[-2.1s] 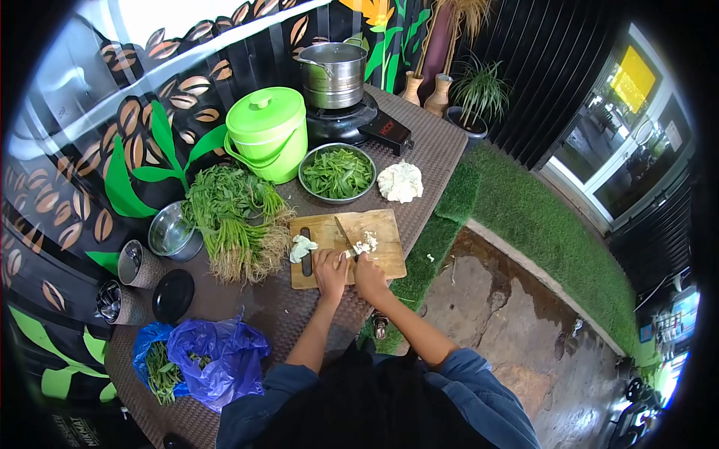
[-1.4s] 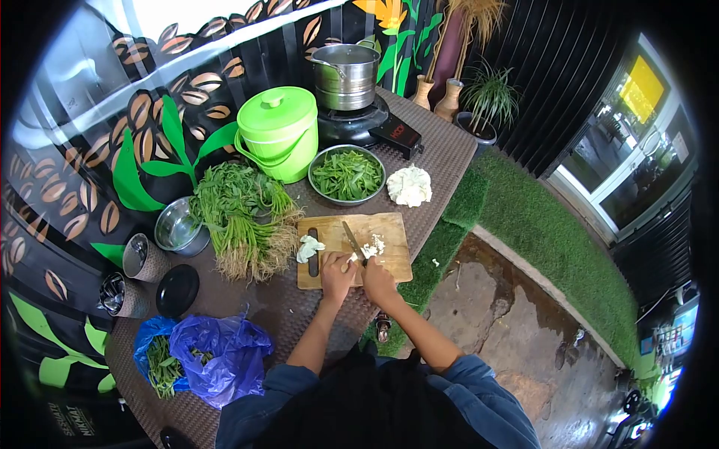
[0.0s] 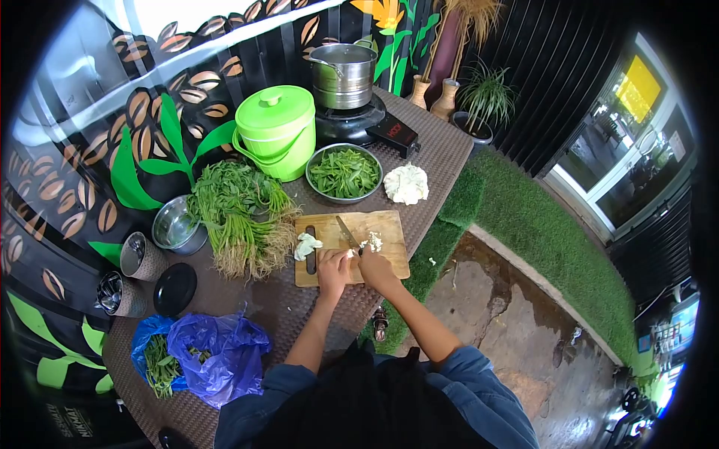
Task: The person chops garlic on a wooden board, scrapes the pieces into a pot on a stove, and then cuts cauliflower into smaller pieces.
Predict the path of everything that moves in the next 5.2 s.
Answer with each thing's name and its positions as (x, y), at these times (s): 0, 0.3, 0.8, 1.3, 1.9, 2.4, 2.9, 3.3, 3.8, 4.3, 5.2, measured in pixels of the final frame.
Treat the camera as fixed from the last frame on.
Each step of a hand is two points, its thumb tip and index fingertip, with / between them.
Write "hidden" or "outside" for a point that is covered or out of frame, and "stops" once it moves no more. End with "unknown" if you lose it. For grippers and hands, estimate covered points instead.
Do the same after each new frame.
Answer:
kitchen knife with black handle: (351, 237) (351, 237) (350, 239) (348, 243) (347, 237) (345, 241) (342, 242) (343, 241) (344, 245) (343, 243) (384, 240)
right hand: (361, 258)/(367, 254) (360, 261)/(366, 257) (362, 261)/(366, 257) (358, 267)/(364, 262) (358, 257)/(364, 254) (355, 260)/(361, 258) (351, 266)/(360, 263) (350, 260)/(360, 260) (351, 263)/(359, 262) (353, 262)/(359, 261) (391, 259)/(396, 261)

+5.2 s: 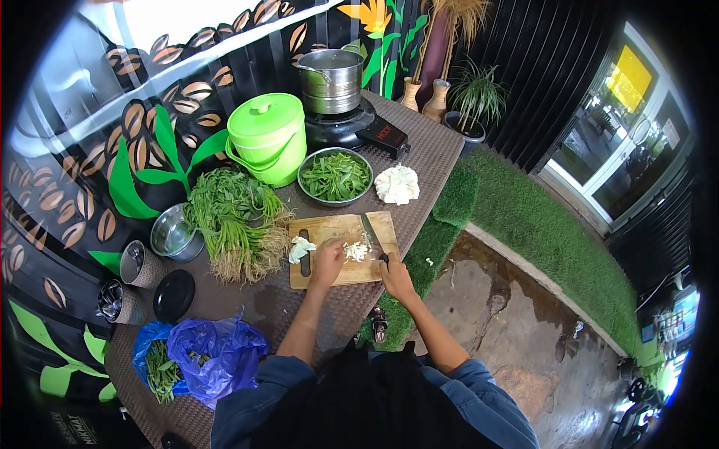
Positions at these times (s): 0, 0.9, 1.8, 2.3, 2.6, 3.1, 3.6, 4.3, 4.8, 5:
kitchen knife with black handle: (375, 240) (364, 241) (358, 243) (354, 241) stops
left hand: (343, 247)/(343, 237) (351, 251)/(351, 243) (353, 257)/(353, 252) (352, 256)/(352, 252) (352, 257)/(352, 253) (350, 258)/(350, 253) (345, 253)/(343, 247) stops
right hand: (383, 259)/(388, 260) (369, 264)/(378, 264) (362, 267)/(371, 260) (359, 264)/(369, 260) (359, 268)/(370, 262) (358, 262)/(367, 260) (358, 261)/(369, 259) (358, 272)/(366, 266) (356, 269)/(364, 266) (359, 263)/(367, 258)

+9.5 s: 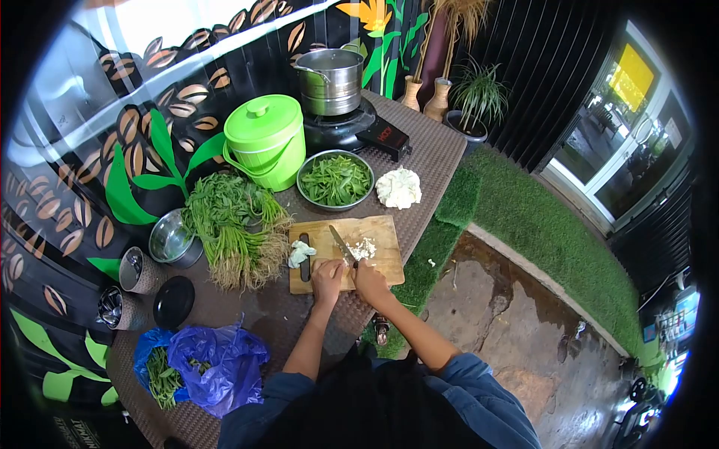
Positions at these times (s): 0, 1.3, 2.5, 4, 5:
kitchen knife with black handle: (344, 247) (341, 247) (338, 250) (363, 240) (362, 242)

